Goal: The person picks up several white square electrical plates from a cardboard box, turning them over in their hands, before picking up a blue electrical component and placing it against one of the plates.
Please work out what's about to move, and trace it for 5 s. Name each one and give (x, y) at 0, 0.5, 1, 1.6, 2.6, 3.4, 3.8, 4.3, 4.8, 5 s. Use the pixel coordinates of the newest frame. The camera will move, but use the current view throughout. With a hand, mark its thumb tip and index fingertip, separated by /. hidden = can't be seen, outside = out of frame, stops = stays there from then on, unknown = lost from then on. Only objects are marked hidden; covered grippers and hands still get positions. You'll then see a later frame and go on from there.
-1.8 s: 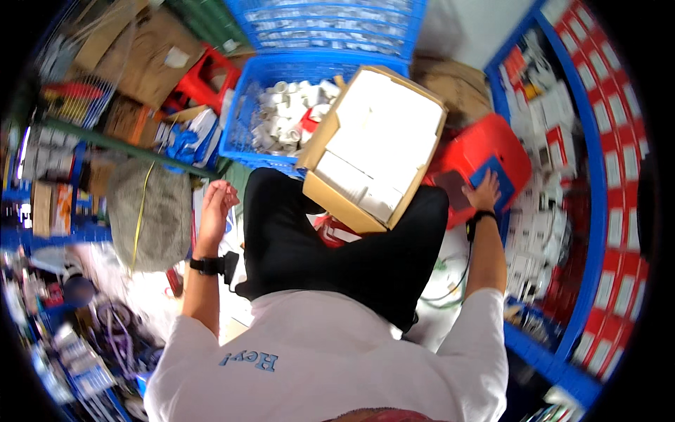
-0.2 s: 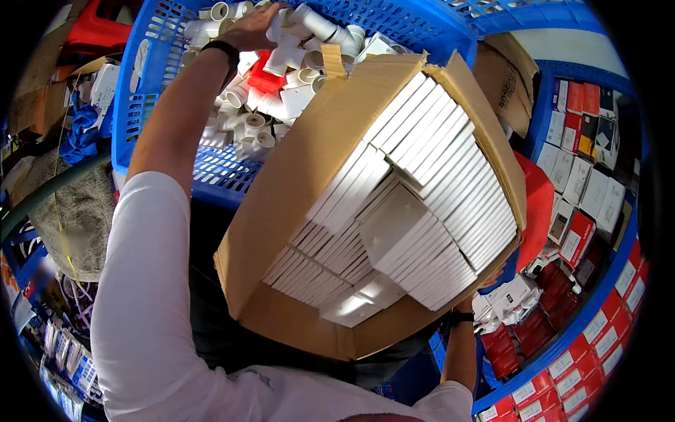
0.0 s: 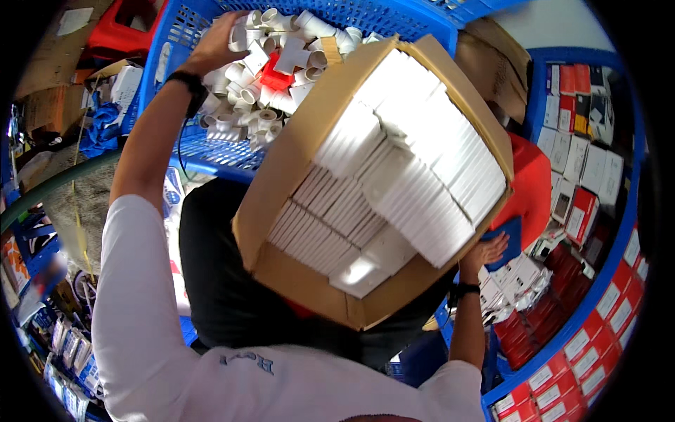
blue cloth: (504, 242) (502, 221) (466, 273) (416, 361) (327, 389) (328, 366) (329, 354) (332, 357) (349, 371) (346, 381)
small stack of white square plates: (239, 35) (101, 206) (351, 230) (273, 381) (299, 376) (295, 360) (304, 348) (305, 336) (329, 334) (323, 334)
left hand: (247, 49)/(247, 12) (127, 217)/(86, 184) (345, 260)/(352, 196) (271, 397)/(243, 348) (313, 389)/(321, 340) (261, 378)/(313, 318) (284, 359)/(336, 309) (304, 330)/(352, 327) (323, 336)/(359, 313) (321, 336)/(351, 313)
right hand: (469, 231)/(503, 233) (479, 216)/(497, 207) (484, 283)/(484, 273) (447, 379)/(444, 347) (330, 402)/(321, 377) unknown

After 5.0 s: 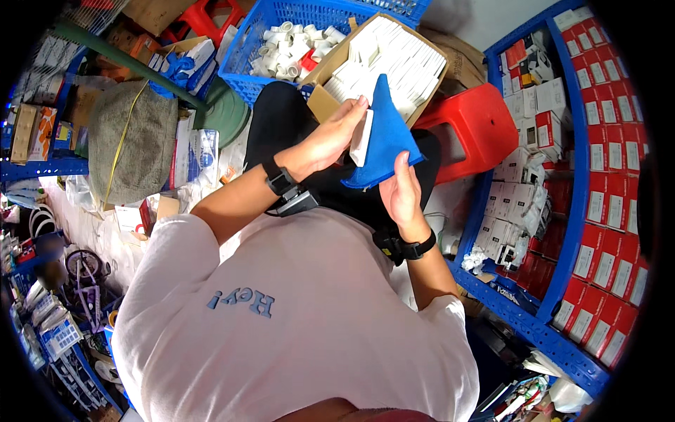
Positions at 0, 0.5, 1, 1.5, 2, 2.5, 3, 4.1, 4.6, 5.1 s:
blue cloth: (387, 137) (358, 118) (369, 116) (355, 108) (356, 118) (350, 131) (364, 118) (375, 92) (345, 111) (367, 131)
small stack of white square plates: (361, 137) (341, 152) (351, 144) (338, 143) (337, 148) (328, 166) (341, 152) (338, 136) (342, 120) (346, 103)
left hand: (362, 102)/(377, 110) (344, 120)/(350, 120) (353, 113)/(354, 113) (341, 112)/(350, 112) (337, 121)/(351, 127) (350, 161)/(362, 133) (354, 158)/(365, 114) (316, 100)/(358, 101) (307, 76)/(347, 78) (304, 87)/(339, 72)
right hand: (406, 153)/(381, 130) (358, 146)/(358, 123) (366, 148)/(368, 121) (351, 140)/(351, 113) (358, 145)/(354, 129) (362, 154)/(350, 144) (368, 144)/(360, 129) (348, 142)/(358, 102) (336, 161)/(334, 124) (383, 127)/(360, 120)

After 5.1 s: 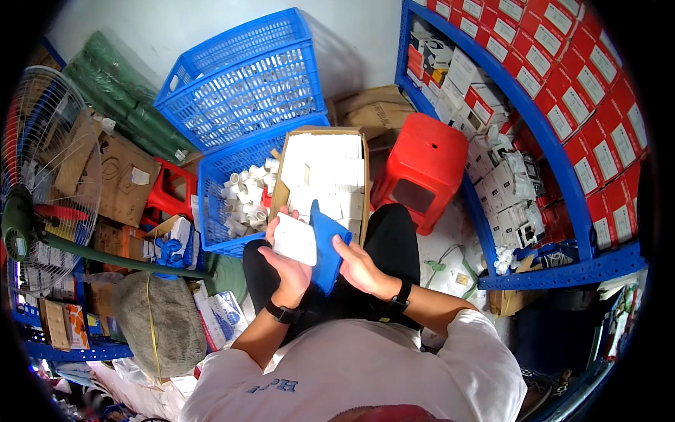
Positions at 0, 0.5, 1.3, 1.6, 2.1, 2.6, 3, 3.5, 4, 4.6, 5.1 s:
blue cloth: (328, 246) (333, 237) (323, 254) (319, 261) (355, 227) (336, 258) (317, 246) (370, 229) (336, 266) (341, 261) (381, 218)
small stack of white square plates: (295, 239) (300, 244) (287, 244) (281, 243) (292, 252) (295, 256) (298, 269) (300, 251) (312, 256) (314, 255) (252, 196)
left hand: (258, 248)/(277, 217) (307, 246)/(277, 230) (293, 244)/(268, 234) (292, 243)/(263, 233) (278, 243)/(296, 215) (281, 245)/(298, 224) (290, 243)/(305, 230) (265, 236)/(300, 221) (276, 242)/(314, 223) (308, 238)/(319, 227) (238, 183)/(252, 175)
right hand: (337, 236)/(319, 239) (340, 237)/(321, 238) (332, 254)/(312, 252) (328, 267)/(310, 261) (374, 215)/(350, 213) (346, 256)/(327, 252) (336, 271)/(321, 259) (399, 206)/(374, 205) (349, 243)/(329, 251) (355, 237)/(335, 243) (410, 205)/(389, 202)

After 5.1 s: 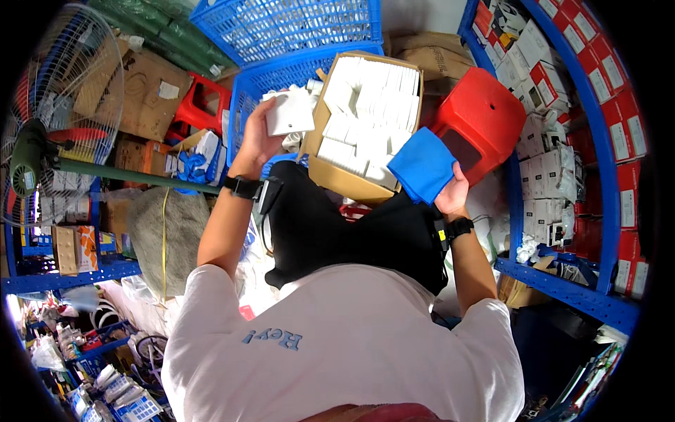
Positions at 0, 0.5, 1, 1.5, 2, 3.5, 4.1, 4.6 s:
blue cloth: (423, 165) (416, 161) (412, 161) (411, 161) (412, 160) (410, 158) hidden hidden
small stack of white square plates: (289, 113) (341, 91) (348, 92) (351, 98) hidden hidden hidden hidden
white square plate: (355, 137) (355, 137) (355, 137) (355, 137) (355, 137) (371, 151) stops
left hand: (275, 98)/(292, 91) (342, 80)/(330, 75) (355, 93)/(348, 88) (357, 93)/(349, 87) (350, 107)/(349, 102) (385, 137)/(395, 129) (395, 138)/(401, 134) (394, 139)/(396, 135)
right hand: (456, 159)/(434, 150) (450, 156)/(428, 148) (445, 155)/(424, 148) stops

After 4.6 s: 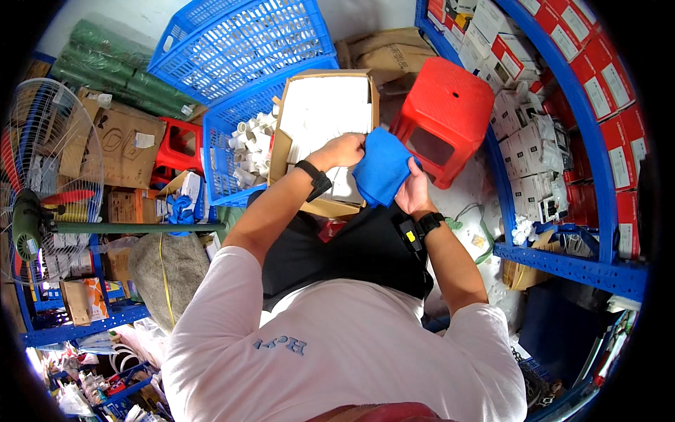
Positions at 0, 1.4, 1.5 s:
white square plate: (339, 171) (308, 173) (305, 176)
left hand: (360, 150)/(363, 146) (310, 184)/(303, 152) (305, 189)/(300, 155)

